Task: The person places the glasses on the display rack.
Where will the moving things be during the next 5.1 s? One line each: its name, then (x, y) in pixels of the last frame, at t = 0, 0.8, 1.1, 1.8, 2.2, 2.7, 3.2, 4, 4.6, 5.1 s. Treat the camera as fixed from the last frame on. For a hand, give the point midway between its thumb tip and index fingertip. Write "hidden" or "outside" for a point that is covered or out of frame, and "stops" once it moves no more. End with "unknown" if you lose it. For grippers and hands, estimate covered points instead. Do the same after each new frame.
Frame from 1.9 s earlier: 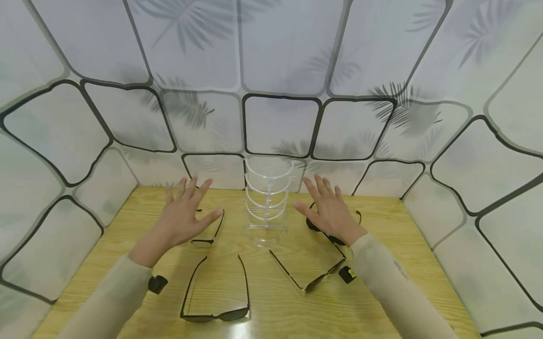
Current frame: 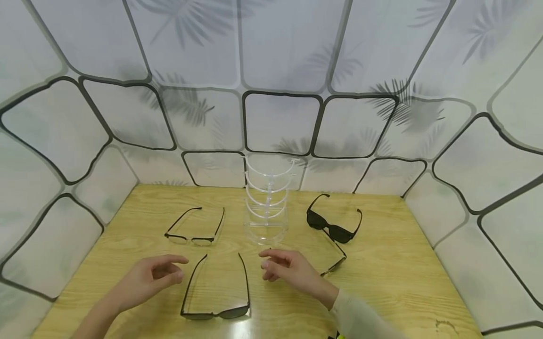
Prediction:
black-framed sunglasses: (216, 315) (216, 315) (216, 315) (215, 313) (222, 305) (236, 288) (249, 273) (260, 256) (263, 243) (265, 236)
left hand: (187, 266) (192, 283) (193, 285) (193, 285) (196, 278) (210, 263) (224, 252) (237, 236) (240, 225) (242, 219)
right hand: (261, 259) (250, 283) (246, 286) (244, 285) (251, 276) (262, 261) (274, 249) (284, 235) (287, 223) (288, 218)

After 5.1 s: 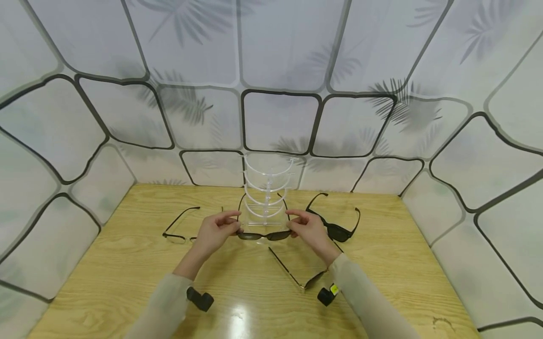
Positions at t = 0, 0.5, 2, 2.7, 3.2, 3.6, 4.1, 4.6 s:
black-framed sunglasses: (264, 235) (264, 230) (264, 221) stops
left hand: (241, 218) (242, 213) (242, 205) stops
right hand: (287, 217) (287, 213) (287, 205) stops

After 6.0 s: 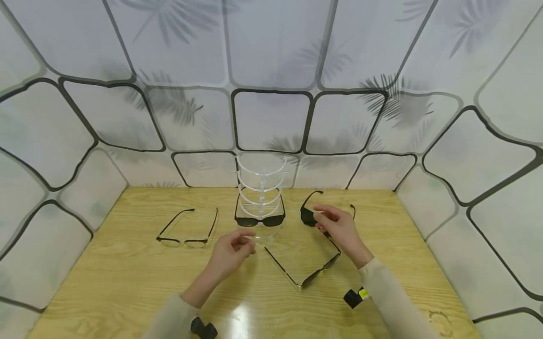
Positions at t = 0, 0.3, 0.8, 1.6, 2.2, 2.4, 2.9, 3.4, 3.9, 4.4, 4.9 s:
gold-rimmed sunglasses: (322, 268) (322, 268) (322, 268) (322, 268) (322, 268) (319, 267) (318, 266) (316, 265) (309, 261) (296, 255) (283, 251)
left hand: (255, 240) (267, 250) (281, 264) (289, 277) (292, 279) (293, 279) (293, 278) (291, 274) (286, 270) (274, 259) (263, 250)
right hand: (314, 211) (323, 217) (333, 226) (334, 235) (334, 240) (333, 241) (332, 242) (331, 242) (329, 239) (324, 235) (317, 231)

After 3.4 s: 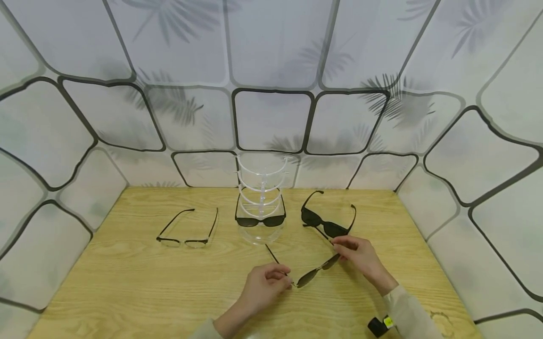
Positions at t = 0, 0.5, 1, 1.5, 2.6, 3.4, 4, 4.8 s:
gold-rimmed sunglasses: (319, 267) (315, 265) (307, 259) (295, 254) (273, 232) (266, 220) (265, 216) (264, 212)
left hand: (291, 275) (287, 271) (275, 260) (263, 251) (242, 221) (239, 209) (238, 206) (238, 202)
right hand: (332, 243) (330, 239) (325, 236) (318, 231) (299, 217) (293, 207) (290, 204) (289, 201)

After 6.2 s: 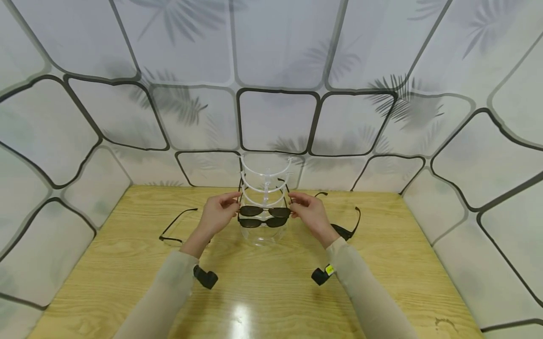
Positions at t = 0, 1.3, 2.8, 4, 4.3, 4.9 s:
left hand: (239, 199) (240, 198) (239, 200) (172, 211) (160, 216) (161, 222)
right hand: (290, 200) (289, 197) (292, 198) (245, 224) (229, 232) (215, 235)

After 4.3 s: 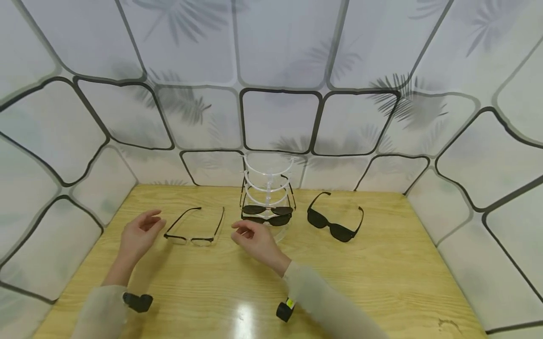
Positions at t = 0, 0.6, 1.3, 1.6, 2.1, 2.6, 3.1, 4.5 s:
clear-lens half-rim eyeglasses: (188, 239) (188, 239) (189, 240) (188, 239) (188, 239) (187, 241) (188, 243) (212, 244)
left hand: (164, 214) (165, 220) (170, 225) (172, 226) (172, 227) (168, 229) (167, 230) (190, 230)
right hand: (231, 230) (218, 233) (214, 234) (213, 232) (213, 232) (212, 232) (213, 232) (240, 233)

